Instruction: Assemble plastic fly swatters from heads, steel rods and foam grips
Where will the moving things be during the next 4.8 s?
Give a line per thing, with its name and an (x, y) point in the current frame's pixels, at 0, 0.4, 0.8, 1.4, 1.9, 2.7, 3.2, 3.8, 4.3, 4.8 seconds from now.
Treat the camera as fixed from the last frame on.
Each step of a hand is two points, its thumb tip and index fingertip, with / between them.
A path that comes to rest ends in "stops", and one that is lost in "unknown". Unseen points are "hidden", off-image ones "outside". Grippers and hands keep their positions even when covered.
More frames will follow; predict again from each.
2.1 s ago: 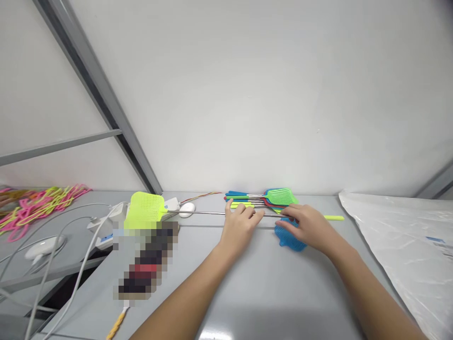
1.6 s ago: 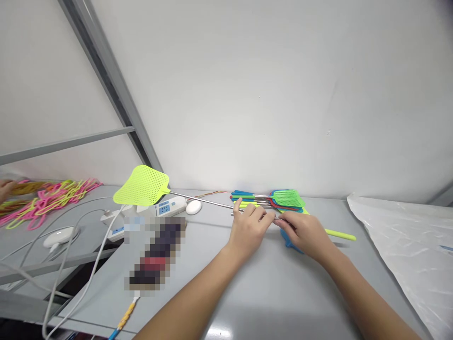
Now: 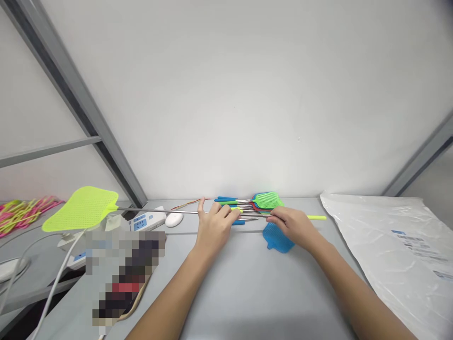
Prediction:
neon yellow fly swatter with telescopic steel rod: (195, 212) (198, 212) (194, 219) (201, 214) (204, 215) (223, 212) (226, 211) (254, 217) (259, 220) (275, 230)
left hand: (235, 214)/(237, 216) (250, 221)/(250, 219) (253, 222)/(252, 225) (251, 219)/(253, 217) (250, 222)/(251, 222) (247, 219)/(247, 217) (241, 216)/(242, 214) (229, 210)/(230, 205) (226, 209)/(228, 210) (245, 223)/(246, 223)
right hand: (270, 216)/(273, 222) (274, 224)/(274, 228) (280, 227)/(282, 230) (299, 226)/(298, 228) (304, 232)/(305, 236) (303, 233)/(300, 235) (302, 233)/(301, 234) (305, 232)/(304, 234) (305, 233)/(306, 234) (299, 237)/(302, 238)

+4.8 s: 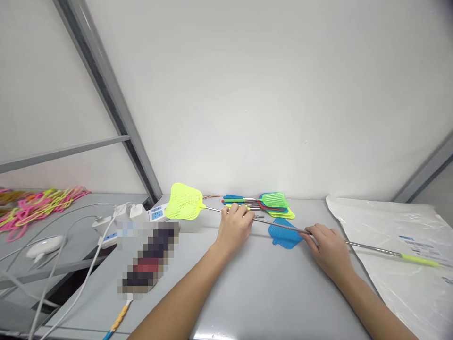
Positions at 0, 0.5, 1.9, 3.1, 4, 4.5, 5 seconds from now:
neon yellow fly swatter with telescopic steel rod: (280, 226) (273, 222) (259, 210) (261, 209) (282, 207) (291, 214) (286, 216)
left hand: (252, 217)/(253, 218) (230, 208)/(232, 211) (242, 210)/(241, 209) (240, 210)/(240, 211) (242, 211)/(243, 209) (244, 212)/(242, 212) (246, 212)/(241, 215)
right hand: (303, 234)/(306, 236) (292, 228)/(296, 230) (248, 210)/(252, 208) (247, 211)/(251, 209) (258, 209)/(263, 208) (264, 212)/(270, 214) (267, 215)/(267, 213)

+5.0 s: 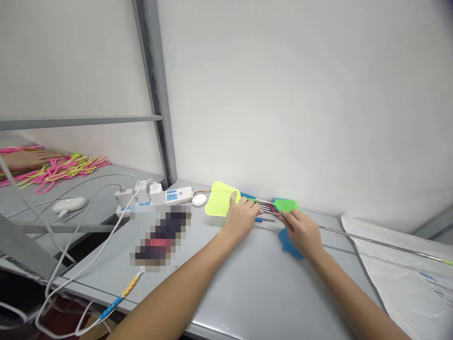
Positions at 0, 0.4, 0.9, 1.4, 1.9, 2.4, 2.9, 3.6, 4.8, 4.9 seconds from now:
neon yellow fly swatter with telescopic steel rod: (304, 223) (313, 225) (315, 228) (323, 236) (314, 225) (320, 229) (326, 230) (333, 233) (314, 230) (314, 230)
left hand: (262, 211)/(256, 213) (262, 210)/(261, 211) (259, 209)/(257, 206) (266, 221)/(269, 225) (260, 212)/(257, 215) (266, 217)/(261, 220) (251, 191)/(242, 181) (255, 199)/(251, 197) (256, 211)/(254, 215) (256, 210)/(254, 215)
right hand: (283, 218)/(281, 216) (289, 220)/(287, 219) (293, 222)/(292, 222) (282, 226)/(283, 230) (294, 221)/(291, 222) (290, 223)/(286, 224) (297, 222)/(293, 221) (296, 223)/(293, 224) stops

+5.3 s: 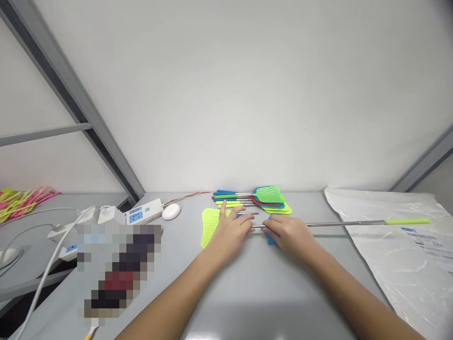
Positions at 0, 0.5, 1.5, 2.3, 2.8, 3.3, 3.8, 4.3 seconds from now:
neon yellow fly swatter with telescopic steel rod: (304, 225) (308, 221) (293, 220) (282, 213) (284, 212) (278, 205) (269, 216) (274, 228)
left hand: (252, 227)/(253, 229) (237, 208)/(234, 190) (225, 196)/(230, 200) (209, 192)/(214, 195) (212, 193)/(214, 195) (197, 187)/(210, 189) (209, 201)/(217, 204) (244, 217)/(256, 237)
right hand: (266, 227)/(268, 231) (274, 219)/(271, 219) (272, 221)/(270, 219) (282, 214)/(282, 215) (283, 214)/(284, 215) (285, 209)/(283, 207) (273, 218)/(272, 219) (258, 226)/(260, 229)

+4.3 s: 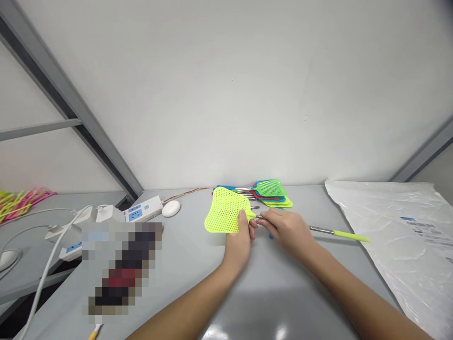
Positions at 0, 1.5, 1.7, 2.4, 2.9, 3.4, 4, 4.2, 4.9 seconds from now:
neon yellow fly swatter with telescopic steel rod: (276, 221) (266, 196) (261, 204) (256, 212) (258, 220) (253, 215) (253, 220) (253, 220) (239, 210)
left hand: (245, 212)/(258, 230) (202, 183)/(211, 179) (195, 181)/(208, 177) (243, 216)/(243, 221) (251, 221)/(251, 226) (230, 203)/(225, 186) (225, 196)/(224, 207) (227, 198)/(227, 206) (207, 188)/(207, 202)
right hand: (260, 220)/(261, 223) (303, 200)/(304, 203) (297, 207)/(304, 216) (288, 210)/(296, 216) (270, 219)/(280, 224) (270, 217)/(280, 223) (270, 221)/(279, 225) (268, 222)/(279, 227) (276, 209)/(273, 212)

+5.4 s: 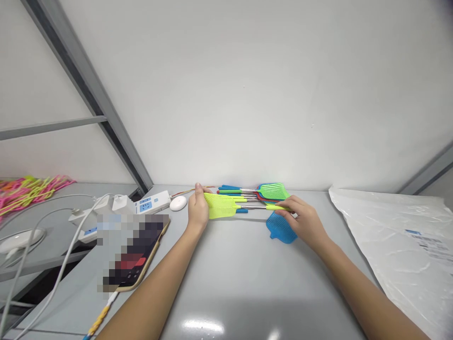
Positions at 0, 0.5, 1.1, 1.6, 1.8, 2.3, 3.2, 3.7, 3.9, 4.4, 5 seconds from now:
neon yellow fly swatter with telescopic steel rod: (242, 206) (247, 200) (249, 199) (253, 198) (252, 192) (256, 187) (257, 194) (258, 181) (256, 185) stops
left hand: (199, 184)/(213, 197) (214, 190)/(216, 184) (213, 189)/(211, 177) (233, 204)/(220, 174) (205, 193)/(205, 174) (258, 211)/(264, 218) (231, 199)/(235, 194) (237, 181)/(241, 182) (239, 183)/(242, 186) (240, 189)/(242, 184) (238, 215)/(240, 212)
right hand: (280, 209)/(275, 207) (282, 206)/(280, 204) (279, 209)/(277, 206) (283, 206)/(284, 206) (280, 206)/(284, 206) (254, 233)/(257, 240) (291, 198)/(288, 192) (282, 201)/(288, 183) (280, 205)/(286, 187) (276, 208)/(280, 192) (263, 225)/(258, 221)

